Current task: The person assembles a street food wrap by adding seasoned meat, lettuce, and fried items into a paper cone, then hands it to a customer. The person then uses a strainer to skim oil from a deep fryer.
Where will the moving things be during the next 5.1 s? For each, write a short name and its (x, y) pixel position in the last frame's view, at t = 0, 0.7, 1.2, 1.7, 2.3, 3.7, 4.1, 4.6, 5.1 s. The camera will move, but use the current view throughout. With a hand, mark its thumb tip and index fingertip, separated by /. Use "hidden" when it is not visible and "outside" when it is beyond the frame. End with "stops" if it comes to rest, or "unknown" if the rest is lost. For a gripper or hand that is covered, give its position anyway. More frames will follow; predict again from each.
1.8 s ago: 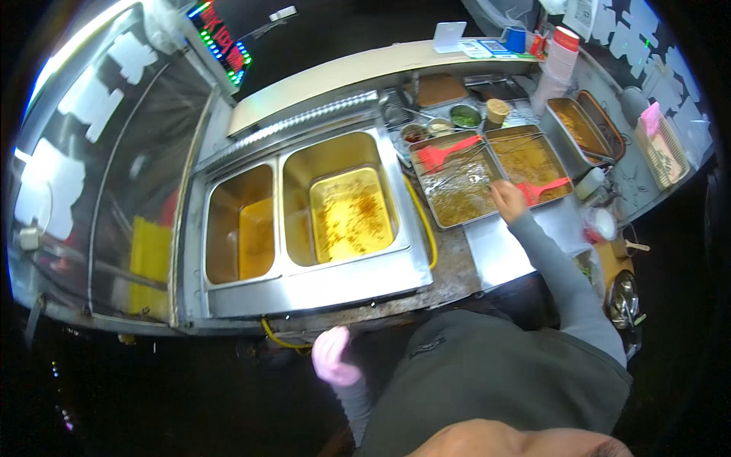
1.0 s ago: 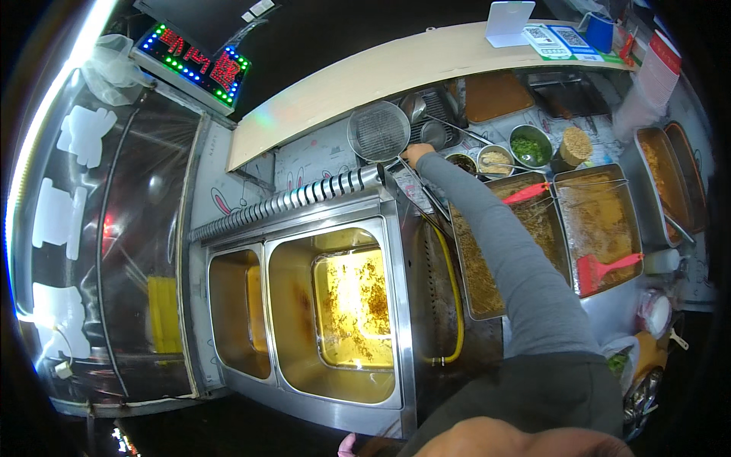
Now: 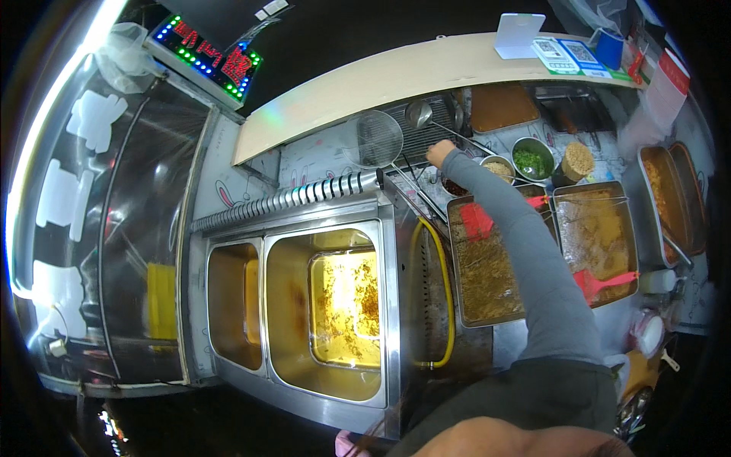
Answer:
small fine-mesh skimmer with long metal handle: (453, 149) (481, 166) (314, 221) (228, 271) (257, 326) (265, 316) (258, 263) (272, 319) (264, 318)
left hand: (342, 432)/(354, 425) (308, 431)/(321, 416) (228, 408)/(236, 385) (226, 408)/(240, 390) (222, 407)/(237, 388) (227, 406)/(243, 390) stops
right hand: (433, 158)/(436, 158) (578, 153)/(560, 149) (430, 222)/(420, 195) (244, 264)/(242, 259) (254, 269)/(262, 279) (265, 251)/(269, 262) (246, 212)/(256, 218) (261, 259)/(270, 267) (256, 242)/(261, 254)

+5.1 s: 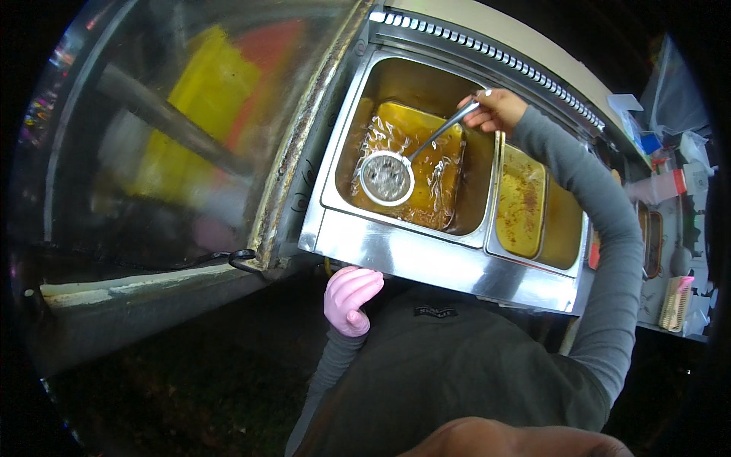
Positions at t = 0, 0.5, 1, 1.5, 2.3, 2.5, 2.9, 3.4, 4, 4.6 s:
small fine-mesh skimmer with long metal handle: (387, 178) (448, 121) (386, 187) (390, 143) (412, 199) (401, 196) (404, 132) (405, 139) (373, 187) (406, 158)
left hand: (357, 312)/(379, 281) (354, 306)/(378, 280) (356, 306)/(381, 280) (355, 304)/(382, 279) (351, 303)/(380, 280) (327, 303)/(365, 280) (306, 298)/(349, 285) (307, 294)/(350, 286) (347, 320)/(398, 296) (572, 167)/(547, 153)
right hand: (478, 89)/(462, 102) (494, 68)/(485, 77) (446, 107)/(436, 121) (478, 60)/(462, 73) (457, 104)/(451, 121) (460, 95)/(451, 111) (501, 54)/(483, 66) (475, 87)/(464, 96) (455, 115)/(440, 127) (487, 149)/(479, 141)

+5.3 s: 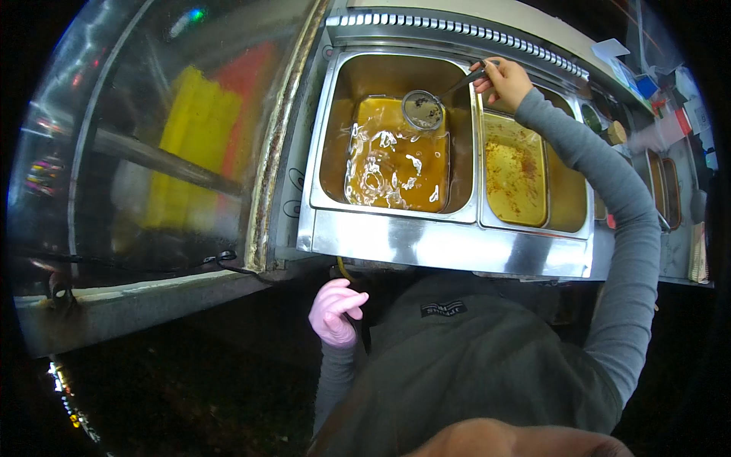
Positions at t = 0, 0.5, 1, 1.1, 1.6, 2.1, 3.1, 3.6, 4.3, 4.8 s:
small fine-mesh skimmer with long metal handle: (423, 111) (377, 177) (396, 140) (415, 124) (434, 108) (379, 126) (402, 175) (372, 176) (383, 135) (367, 184)
left hand: (326, 316)/(364, 294) (332, 307)/(373, 293) (330, 302)/(371, 292) (331, 301)/(372, 291) (331, 303)/(372, 292) (326, 309)/(367, 296) (341, 295)/(382, 287) (339, 293)/(379, 285) (336, 280)/(378, 268) (334, 285)/(378, 271)
right hand: (483, 61)/(472, 71) (437, 96)/(428, 111) (492, 68)/(475, 78) (506, 60)/(490, 69) (469, 55)/(464, 65) (452, 63)/(439, 73) (439, 81)/(434, 99) (433, 67)/(421, 84) (426, 56)/(419, 70) (415, 84)/(406, 102)

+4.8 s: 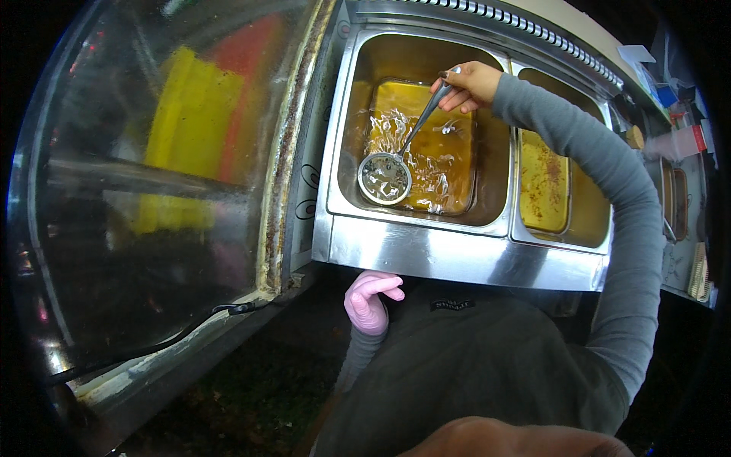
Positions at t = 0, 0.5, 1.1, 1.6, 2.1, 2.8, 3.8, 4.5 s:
small fine-mesh skimmer with long metal handle: (385, 178) (435, 105) (423, 186) (416, 140) (450, 161) (412, 143) (383, 179) (457, 118)
left hand: (354, 297)/(398, 279) (348, 300)/(392, 288) stops
right hand: (444, 71)/(432, 90) (496, 24)/(486, 37) (461, 75)/(455, 95) (485, 29)/(476, 45) (477, 61)/(474, 79) (489, 35)/(476, 51) (463, 79)/(448, 96) (512, 44)/(500, 56)

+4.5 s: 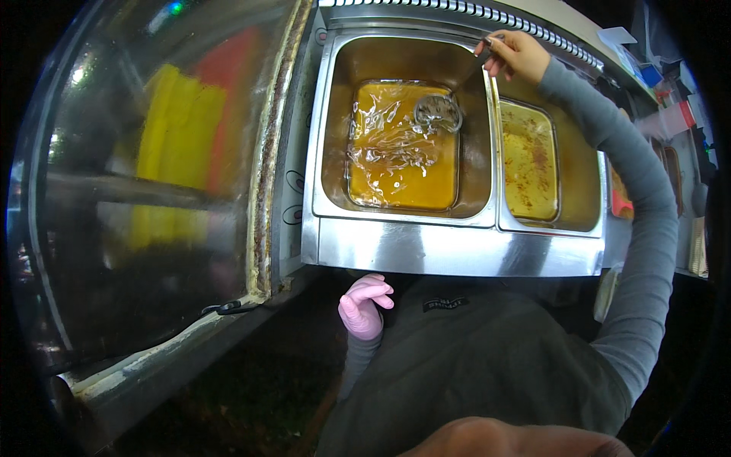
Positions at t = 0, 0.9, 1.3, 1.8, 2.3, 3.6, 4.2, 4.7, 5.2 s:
small fine-mesh skimmer with long metal handle: (437, 114) (421, 172) (433, 113) (470, 164) (452, 165) (460, 119) (465, 131) (471, 132) (473, 130)
left hand: (341, 302)/(387, 291) (346, 315)/(391, 301) (396, 331)/(436, 312) (450, 337)/(479, 317) (454, 334)/(484, 315) (466, 334)/(490, 308) (451, 333)/(474, 318) (442, 336)/(474, 313) (447, 332)/(476, 315)
right hand: (486, 36)/(476, 49) (520, 68)/(503, 82) (589, 126)/(565, 111) (581, 219)/(564, 198) (576, 210)/(557, 192) (583, 199)/(568, 175) (588, 209)/(572, 185) stops

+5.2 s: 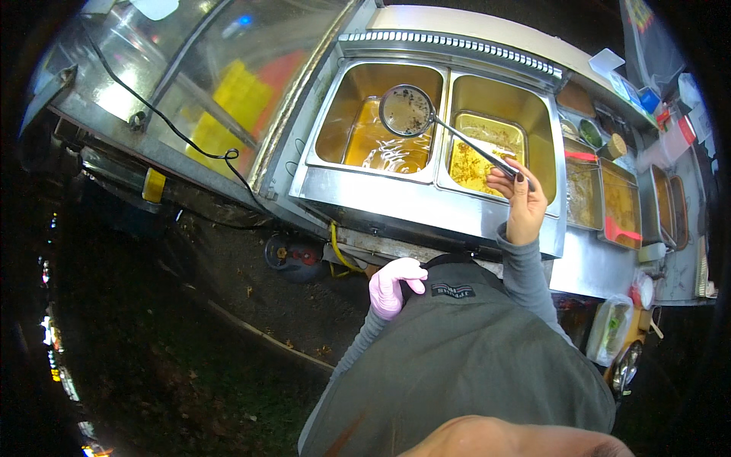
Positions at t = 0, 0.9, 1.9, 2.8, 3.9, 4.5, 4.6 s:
small fine-mesh skimmer with long metal handle: (408, 111) hidden (416, 118) (536, 410) (527, 391) (579, 361) (589, 333)
left hand: (383, 273)/(417, 273) (379, 271)/(418, 271) (396, 261)/(432, 267) (524, 333)/(509, 355) (513, 330)/(494, 346) (531, 331)/(526, 351) (527, 329)/(525, 345)

